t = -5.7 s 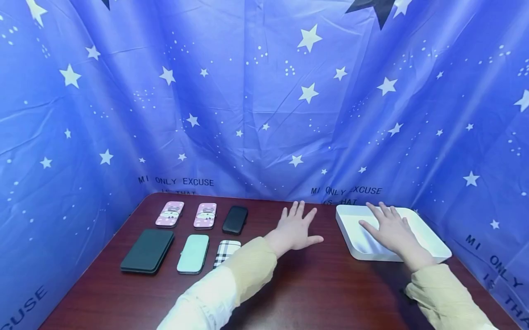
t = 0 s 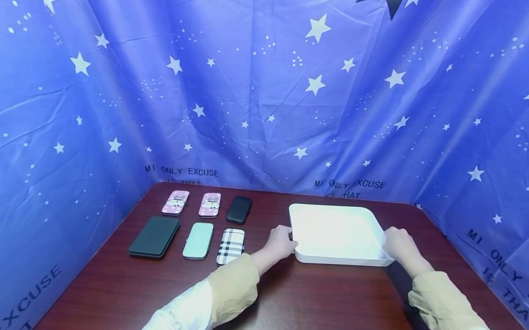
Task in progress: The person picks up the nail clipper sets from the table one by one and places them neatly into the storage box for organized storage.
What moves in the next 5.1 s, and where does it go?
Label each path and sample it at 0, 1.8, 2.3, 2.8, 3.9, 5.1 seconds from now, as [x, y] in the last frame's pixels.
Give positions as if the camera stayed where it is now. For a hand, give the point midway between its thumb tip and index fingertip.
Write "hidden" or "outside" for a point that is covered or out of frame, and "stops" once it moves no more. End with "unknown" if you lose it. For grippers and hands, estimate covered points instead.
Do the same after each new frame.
white rectangular tray: [339, 234] [317, 243] [312, 244] [307, 248] [301, 253] [298, 256]
left hand: [303, 238] [277, 251] [271, 253] [267, 256] [260, 260] [243, 235]

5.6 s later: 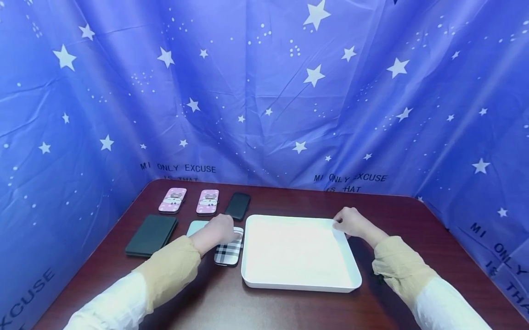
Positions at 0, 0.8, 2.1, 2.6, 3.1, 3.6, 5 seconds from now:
plaid nail clipper case: [229, 247] [230, 245] [222, 235] [231, 225] [256, 223] [279, 221] [323, 242]
left hand: [241, 232] [239, 231] [225, 224] [234, 213] [258, 210] [281, 209] [322, 228]

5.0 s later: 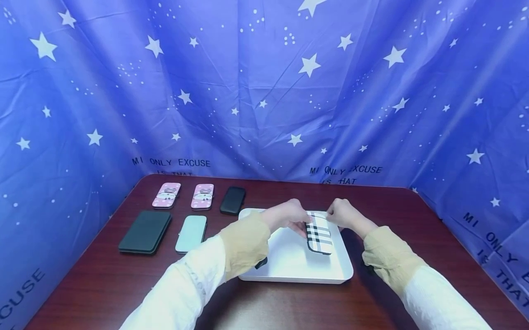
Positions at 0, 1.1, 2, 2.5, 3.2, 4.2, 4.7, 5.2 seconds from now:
plaid nail clipper case: [319, 235] [326, 247] stops
left hand: [318, 221] [325, 235] [321, 235] [320, 235] [316, 231] [292, 225] [270, 224] [243, 220]

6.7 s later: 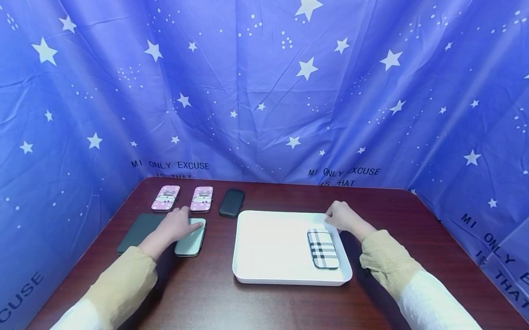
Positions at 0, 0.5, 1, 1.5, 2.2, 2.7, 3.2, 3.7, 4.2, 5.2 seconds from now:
mint green nail clipper case: [190, 237] [190, 237] [191, 236] [191, 236] [191, 236] [193, 234] [196, 229] [203, 221] [212, 211] [237, 207]
left hand: [199, 219] [199, 223] [200, 222] [199, 223] [196, 224] [197, 221] [202, 215] [210, 208] [218, 197] [243, 193]

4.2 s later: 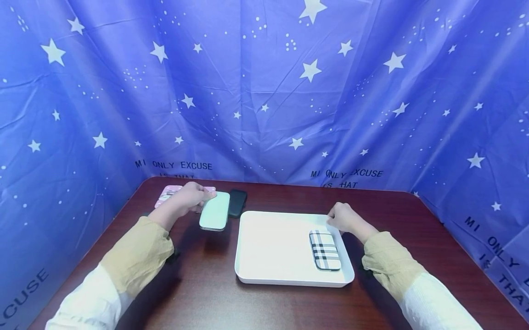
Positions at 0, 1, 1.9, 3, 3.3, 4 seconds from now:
mint green nail clipper case: [215, 211] [240, 207] [264, 214] [289, 231] [294, 237] [297, 246]
left hand: [221, 197] [246, 193] [269, 199] [294, 217] [298, 224] [299, 226]

